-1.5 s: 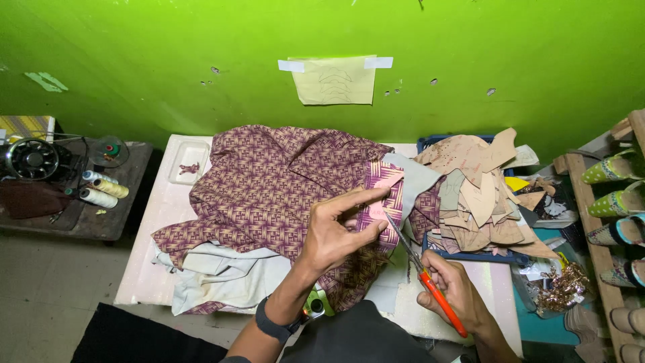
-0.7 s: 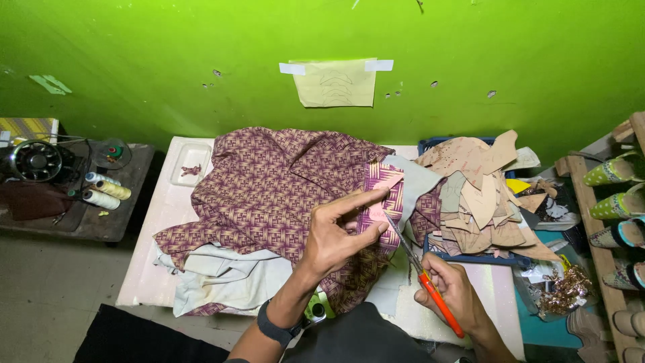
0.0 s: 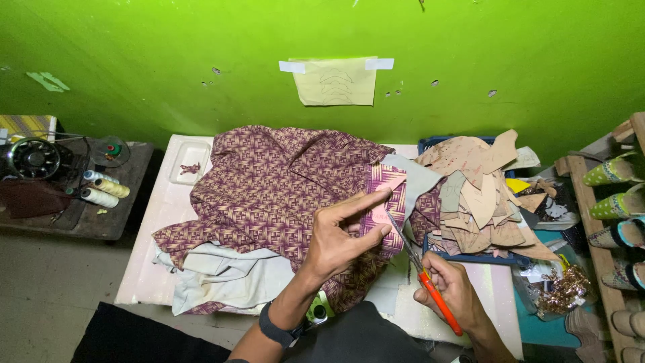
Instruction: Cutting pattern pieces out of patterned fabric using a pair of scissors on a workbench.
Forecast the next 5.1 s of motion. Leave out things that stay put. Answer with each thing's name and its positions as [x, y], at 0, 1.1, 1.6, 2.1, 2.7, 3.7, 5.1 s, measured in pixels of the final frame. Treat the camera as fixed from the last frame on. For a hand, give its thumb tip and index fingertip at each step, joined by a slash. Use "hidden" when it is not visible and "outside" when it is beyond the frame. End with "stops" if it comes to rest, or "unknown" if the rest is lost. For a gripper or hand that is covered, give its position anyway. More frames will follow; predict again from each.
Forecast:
orange-handled scissors: [421, 272] [421, 270] [421, 269] [421, 273] [420, 272] [416, 269] [409, 268]
patterned fabric piece with pink template: [387, 204] [390, 210] [391, 211] [391, 215] [391, 221] [393, 222] [383, 222]
left hand: [386, 230]/[385, 190] [392, 235]/[388, 194] [394, 237]/[366, 170] [382, 222]/[364, 192] [385, 227]/[380, 219] [389, 226]/[385, 221] [377, 213]/[376, 211]
right hand: [410, 291]/[428, 278] [414, 290]/[426, 277] [411, 289]/[427, 276] [411, 296]/[426, 280] [416, 300]/[418, 274] [415, 294]/[400, 232] [405, 290]/[393, 235]

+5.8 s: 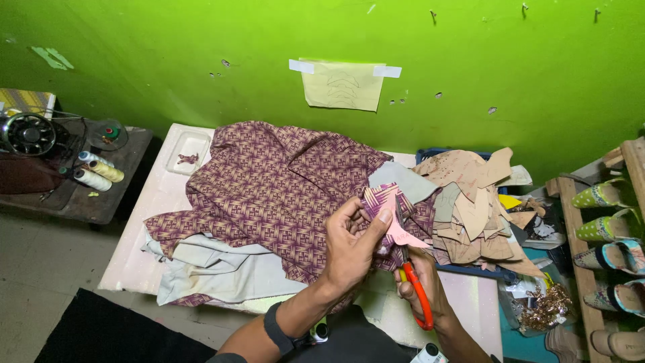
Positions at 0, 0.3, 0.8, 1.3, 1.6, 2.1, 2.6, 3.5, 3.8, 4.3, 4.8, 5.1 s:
orange-handled scissors: [407, 265] [407, 265] [408, 262] [408, 261] [410, 260] [408, 257] [413, 259] [415, 258] [415, 258] [447, 255] [437, 243] [427, 242]
patterned fabric piece with pink template: [389, 217] [390, 217] [392, 217] [392, 216] [395, 218] [393, 216] [399, 223] [403, 225] [402, 224] [385, 228] [384, 244] [379, 244]
left hand: [388, 213]/[389, 207] [386, 213]/[388, 203] [391, 216]/[390, 209] [392, 216]/[392, 203] [397, 220]/[396, 208] [393, 217]/[394, 203] [399, 222]/[400, 211] [401, 227]/[404, 213] [400, 225]/[402, 214] [381, 235]/[369, 225] [380, 250]/[376, 236] [375, 250]/[370, 236]
right hand: [408, 288]/[391, 253] [405, 288]/[391, 255] [406, 284]/[393, 253] [405, 284]/[396, 258] [405, 282]/[395, 256] [398, 278]/[398, 263] [410, 280]/[396, 248] [415, 288]/[394, 249] [414, 284]/[397, 250] [423, 261]/[432, 251] [403, 251]/[411, 238] [397, 252]/[407, 236]

